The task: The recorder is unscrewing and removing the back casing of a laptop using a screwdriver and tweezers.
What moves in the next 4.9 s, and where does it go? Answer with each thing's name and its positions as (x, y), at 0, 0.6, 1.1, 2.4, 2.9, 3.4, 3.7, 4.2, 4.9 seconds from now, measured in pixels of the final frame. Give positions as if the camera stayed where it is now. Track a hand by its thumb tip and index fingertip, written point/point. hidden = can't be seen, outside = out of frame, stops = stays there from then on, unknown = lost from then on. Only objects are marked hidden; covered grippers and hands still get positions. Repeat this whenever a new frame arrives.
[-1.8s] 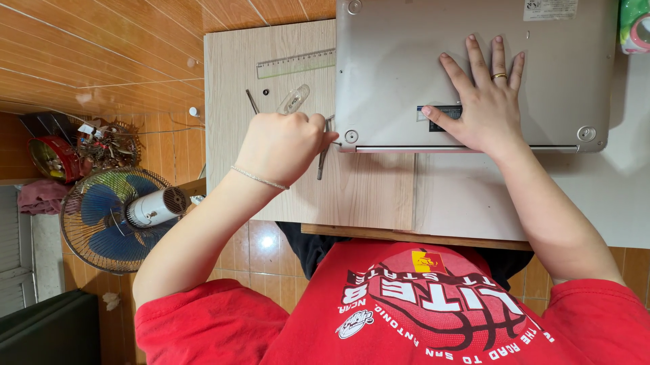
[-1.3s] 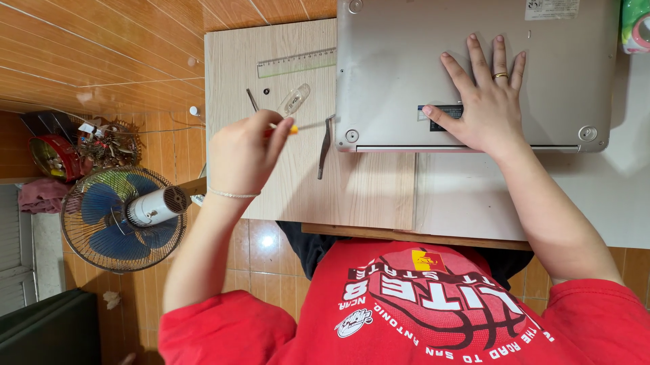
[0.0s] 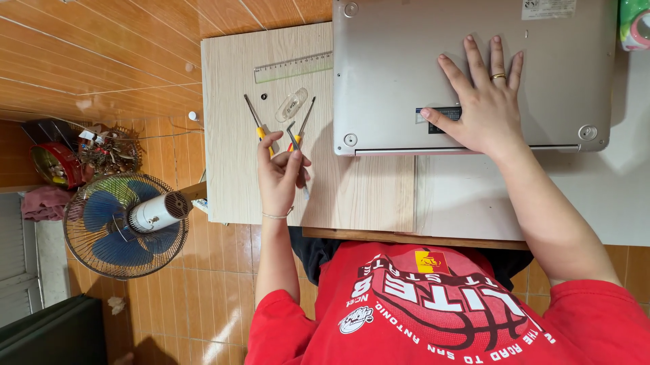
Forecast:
red and yellow screwdriver: (300, 135) (300, 135) (300, 135) (300, 135) (300, 135) (300, 135) (304, 127) (301, 174) (305, 176)
curved metal tweezers: (299, 157) (285, 163) (304, 150) (312, 148) (309, 154) (321, 155) stops
left hand: (296, 152)/(291, 143) (296, 160)/(301, 153) (318, 148)/(316, 147) (325, 146)/(322, 145) (321, 149)/(317, 146) (316, 162)/(324, 148) (305, 150)/(306, 132) (299, 180)/(293, 173) (303, 180)/(299, 174)

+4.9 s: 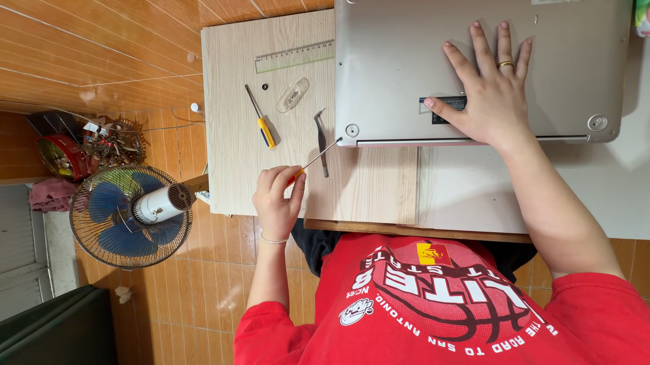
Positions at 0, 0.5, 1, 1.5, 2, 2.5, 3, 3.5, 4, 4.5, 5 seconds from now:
red and yellow screwdriver: (304, 169) (304, 170) (301, 170) (303, 172) (302, 155) (307, 152) (323, 141) (305, 142) (300, 162) stops
left hand: (303, 174)/(298, 168) (304, 175)/(299, 169) (300, 174)/(295, 170) (295, 174)/(301, 174) (300, 162)/(300, 157) (297, 164)/(308, 154) (320, 151)/(302, 148) (302, 134)/(289, 145) (295, 172)/(296, 159) (297, 173)/(298, 163) (294, 167)/(296, 158)

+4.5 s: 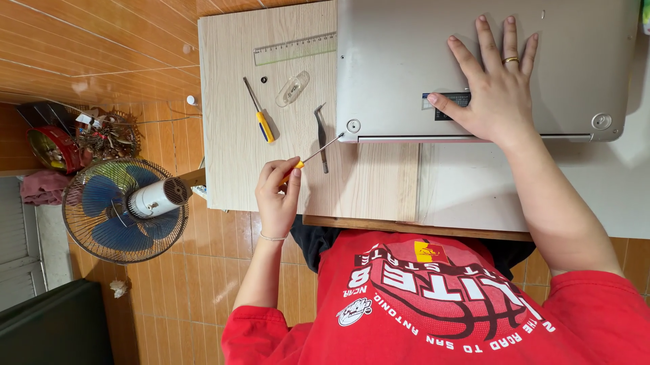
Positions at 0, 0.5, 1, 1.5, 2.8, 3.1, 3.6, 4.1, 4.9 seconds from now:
red and yellow screwdriver: (303, 162) (302, 157) (262, 127) (318, 117) (327, 49) (292, 126) (314, 118) stops
curved metal tweezers: (322, 139) (322, 139) (322, 139) (322, 139) (322, 139) (322, 139) (319, 141) (299, 125) (377, 97)
small dark screw: (342, 135) (339, 128) (296, 87) (360, 85) (408, 85) stops
left hand: (297, 170)/(298, 160) (294, 165)/(296, 155) (260, 134)/(259, 126) (310, 126)/(310, 114) (326, 66)/(318, 61) (298, 136)/(292, 139) (323, 132)/(311, 137) (293, 114)/(264, 92) (386, 102)/(387, 89)

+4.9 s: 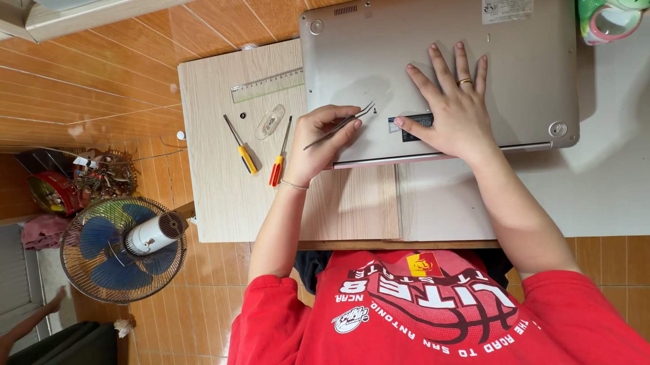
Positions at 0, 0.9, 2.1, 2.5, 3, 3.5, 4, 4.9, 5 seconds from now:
silver laptop: (440, 78) (440, 78) (440, 78) (435, 77) (433, 76) (425, 81) (415, 87) stops
red and yellow screwdriver: (280, 155) (280, 155) (280, 155) (280, 155) (280, 155) (280, 155) (280, 155) (286, 138) (349, 129)
curved metal tweezers: (338, 127) (291, 120) (314, 182) stops
small dark screw: (375, 111) (336, 106) hidden hidden hidden hidden hidden hidden hidden
left hand: (357, 124)/(357, 113) (313, 114)/(316, 109) (287, 163)/(293, 145) (334, 123)/(298, 104) (335, 124)/(301, 99) (325, 130)/(292, 106) (317, 134)/(287, 111) (256, 167)/(253, 154) (274, 157)/(271, 146)
right hand: (396, 123)/(410, 68) (396, 123)/(408, 70) (395, 122)/(409, 69) (414, 115)/(420, 79) (624, 76)/(544, 83) (555, 70)/(522, 67) (522, 82)/(513, 84) (526, 96)/(509, 82) (525, 95)/(509, 82)

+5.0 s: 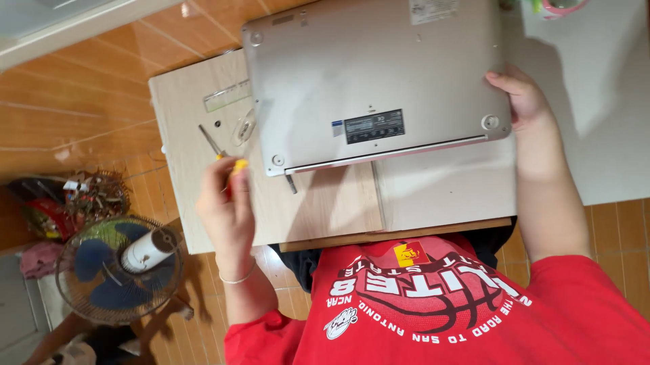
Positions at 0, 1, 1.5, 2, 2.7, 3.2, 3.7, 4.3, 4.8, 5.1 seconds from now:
left hand: (240, 170)/(237, 160) (503, 131)/(497, 130) (513, 145)/(511, 143) (512, 150)/(505, 150) (516, 133)/(505, 128) (521, 131)/(509, 126) (527, 116)/(528, 109) (539, 127)/(542, 129) (554, 111)/(558, 104) (526, 112)/(529, 114)
right hand: (492, 75)/(476, 62) (492, 89)/(493, 75) (499, 89)/(486, 68) (497, 84)/(482, 64) (509, 84)/(514, 71) (488, 73)/(485, 70) (529, 84)/(534, 85) (481, 75)/(479, 57) (506, 80)/(494, 69) (491, 89)/(501, 75)

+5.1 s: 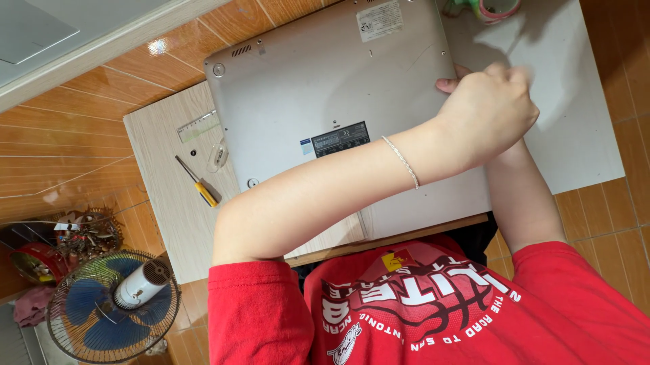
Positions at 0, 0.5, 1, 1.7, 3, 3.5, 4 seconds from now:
red and yellow screwdriver: hidden hidden hidden hidden (429, 121) (235, 216) (242, 192)
left hand: (488, 113)/(492, 114) (486, 124)/(497, 114) (500, 119)/(500, 121) (488, 117)/(492, 120) (422, 106)/(415, 111) (239, 223)/(231, 218) (262, 205)/(249, 200)
right hand: (457, 92)/(464, 77) (454, 88)/(455, 76) (448, 83)/(447, 66) (450, 94)/(442, 80) (447, 80)/(433, 66) (453, 82)/(439, 64) (454, 77)/(443, 64)

